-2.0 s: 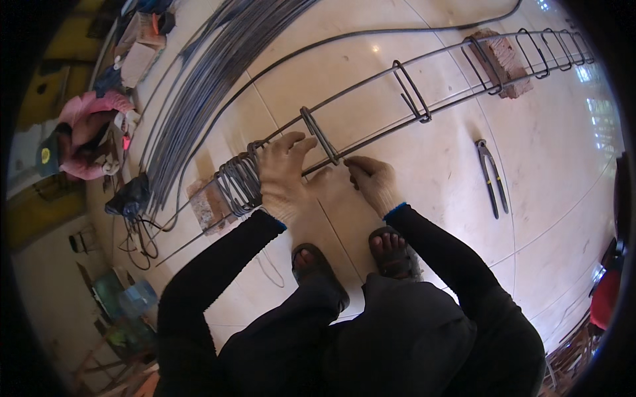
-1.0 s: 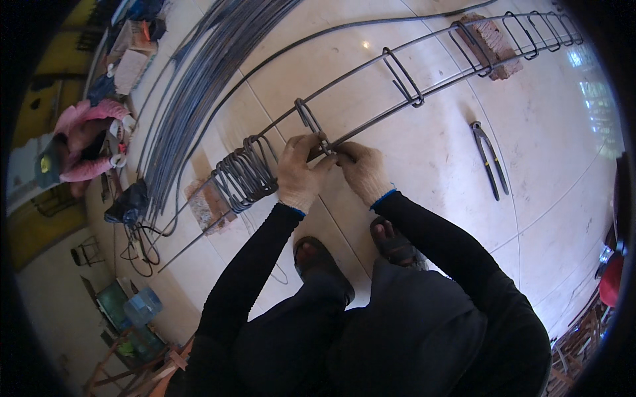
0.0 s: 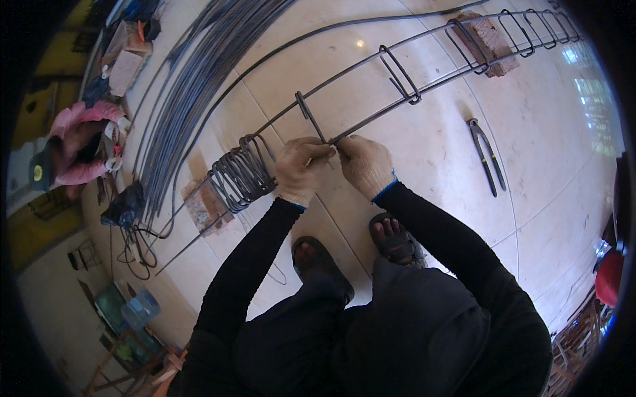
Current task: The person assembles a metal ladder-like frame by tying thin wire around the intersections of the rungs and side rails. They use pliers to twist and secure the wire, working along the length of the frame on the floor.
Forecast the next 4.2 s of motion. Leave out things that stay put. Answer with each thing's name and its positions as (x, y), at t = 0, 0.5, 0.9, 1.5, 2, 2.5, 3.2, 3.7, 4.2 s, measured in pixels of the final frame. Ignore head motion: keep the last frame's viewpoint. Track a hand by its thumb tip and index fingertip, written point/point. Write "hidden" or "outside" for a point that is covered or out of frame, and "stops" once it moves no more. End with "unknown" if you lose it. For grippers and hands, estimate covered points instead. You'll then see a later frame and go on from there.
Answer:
thin tie wire: (331, 151) (332, 148) (333, 152) (328, 147) (324, 146) (325, 141) (322, 147) stops
left hand: (327, 152)/(326, 150) (326, 153)/(326, 149) (327, 151)/(326, 147) (323, 137)/(321, 133) (320, 132)/(316, 133) (326, 135)/(318, 131) (322, 132)/(314, 133) (317, 136)/(313, 139) (316, 135)/(311, 136)
right hand: (346, 153)/(340, 146) (341, 155)/(335, 148) (342, 161)/(336, 156) (340, 160)/(333, 162) (336, 158)/(328, 158) (297, 165)/(294, 155) (292, 185)/(285, 177) (311, 159)/(300, 160) (312, 149)/(304, 151)

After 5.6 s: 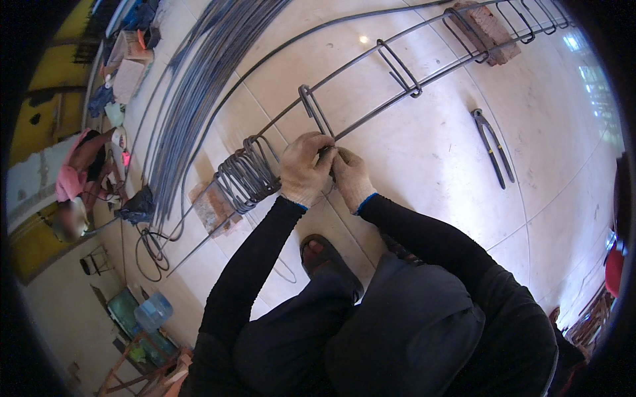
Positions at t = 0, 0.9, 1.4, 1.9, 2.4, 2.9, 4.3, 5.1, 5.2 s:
left hand: (331, 150)/(327, 143) (333, 149)/(331, 141) (326, 140)/(326, 136) (324, 141)/(325, 138) (327, 140)/(326, 136) (327, 151)/(327, 144) (318, 142)/(317, 140) (305, 149)/(302, 148) (307, 156)/(305, 155)
right hand: (330, 151)/(322, 152) (334, 151)/(331, 154) (319, 153)/(318, 160) (311, 150)/(308, 150) (331, 155)/(328, 169) (339, 147)/(337, 143) (320, 159)/(322, 164) (343, 151)/(346, 149) (344, 150)/(345, 145)

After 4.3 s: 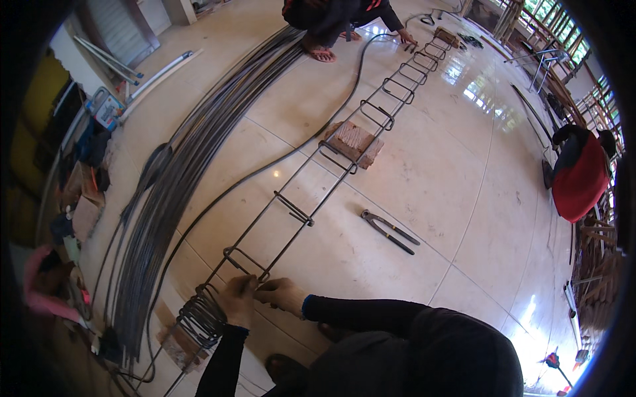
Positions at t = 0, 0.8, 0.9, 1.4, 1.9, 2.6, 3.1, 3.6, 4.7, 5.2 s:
black pincer pliers: (388, 228) (388, 228) (388, 228) (388, 228) (388, 228) (388, 228) (388, 228) (388, 228) (307, 305) (290, 302)
thin tie wire: (258, 285) (262, 284) (260, 286) (269, 294) (265, 300) (266, 299) (267, 290) (268, 292) (275, 281) (265, 283)
left hand: (253, 281)/(251, 279) (243, 288)/(241, 288) (246, 293)/(245, 292) (266, 303)/(266, 296) (264, 283)/(261, 275) (268, 280)/(264, 277) (262, 288)/(258, 284) (254, 302)/(251, 294) (288, 289)/(298, 291) (266, 303)/(266, 298)
right hand: (257, 293)/(260, 297) (272, 283)/(274, 281) (272, 282)/(272, 278) (274, 273)/(262, 255) (286, 270)/(275, 256) (274, 305)/(272, 304) (274, 288)/(272, 291) (289, 272)/(291, 274) (316, 303)/(312, 299) (303, 304)/(296, 299)

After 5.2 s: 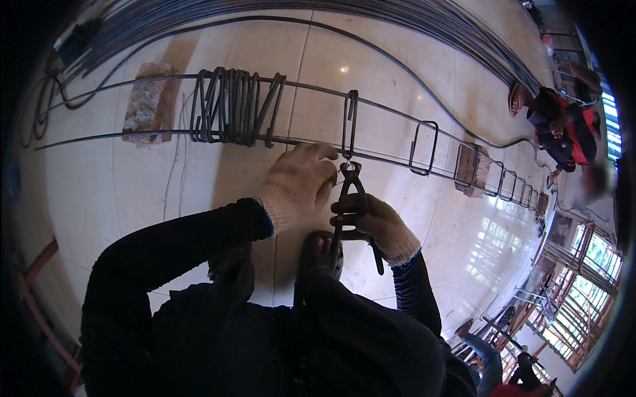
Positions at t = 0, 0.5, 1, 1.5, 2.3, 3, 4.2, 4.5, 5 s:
thin tie wire: (347, 161) (344, 165) (346, 160) (348, 160) (347, 164) (340, 159) (353, 179) (357, 176) (359, 158)
left hand: (328, 178)/(330, 173) (333, 184)/(331, 175) (363, 183)/(338, 194) (352, 174)/(340, 195) (353, 126)/(358, 95) (352, 116)/(353, 101) (350, 116)/(351, 102) (354, 115)/(351, 100) (357, 115)/(352, 98)
right hand: (355, 219)/(342, 202) (343, 200)/(337, 200) (328, 206)/(327, 206) (348, 214)/(338, 219) (336, 214)/(339, 231) (327, 212)/(315, 225) (332, 221)/(314, 213) (341, 217)/(324, 196) (339, 216)/(327, 214)

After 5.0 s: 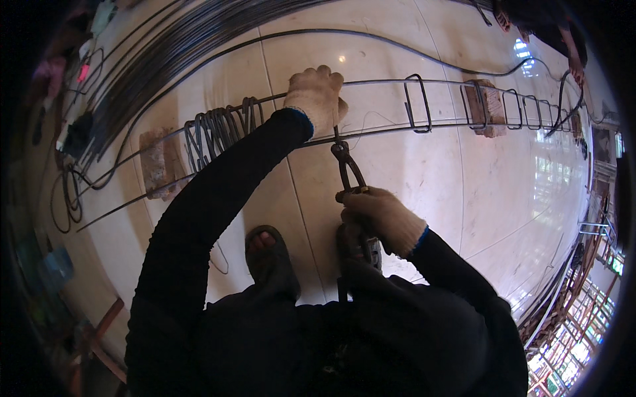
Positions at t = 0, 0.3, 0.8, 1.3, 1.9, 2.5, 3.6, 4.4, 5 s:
thin tie wire: (351, 140) (350, 144) (351, 144) (350, 144) (352, 144) (334, 154) (335, 147) stops
right hand: (350, 202)/(342, 204) (357, 210)/(334, 187) (372, 220)/(325, 184) (363, 214)/(324, 182) (357, 190)/(316, 189) (353, 193)/(357, 200) (346, 202)/(325, 196) (334, 205)/(320, 198) (340, 196)/(347, 205)

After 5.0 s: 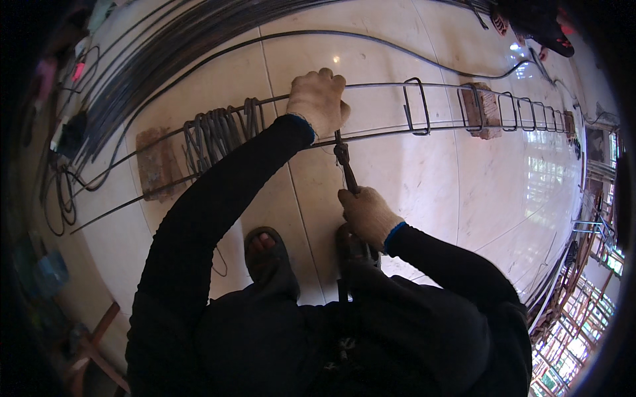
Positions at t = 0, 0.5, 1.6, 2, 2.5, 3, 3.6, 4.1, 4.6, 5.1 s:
black pincer pliers: (354, 192) (383, 191) (353, 195) (355, 196) (363, 192) (359, 195) (360, 193) (341, 193) (342, 200) (342, 192)
thin tie wire: (338, 149) (344, 154) (340, 155) (340, 155) (339, 154) (338, 155) (339, 156) (342, 165) (342, 156) (325, 152)
left hand: (336, 101)/(331, 90) (340, 102)/(334, 90) (333, 101)/(330, 88) (333, 102)/(330, 89) (333, 101)/(330, 87) (336, 103)/(330, 88) (334, 101)/(332, 89) (345, 171)/(324, 159) (340, 179)/(350, 183) (346, 182)/(354, 191)
right hand: (340, 198)/(347, 206) (373, 201)/(373, 191) (358, 193)/(322, 194) (360, 189)/(319, 197) (366, 185)/(332, 208) (354, 193)/(331, 210) (351, 203)/(353, 209) (334, 224)/(335, 220) (343, 211)/(327, 213) (331, 214)/(336, 214)

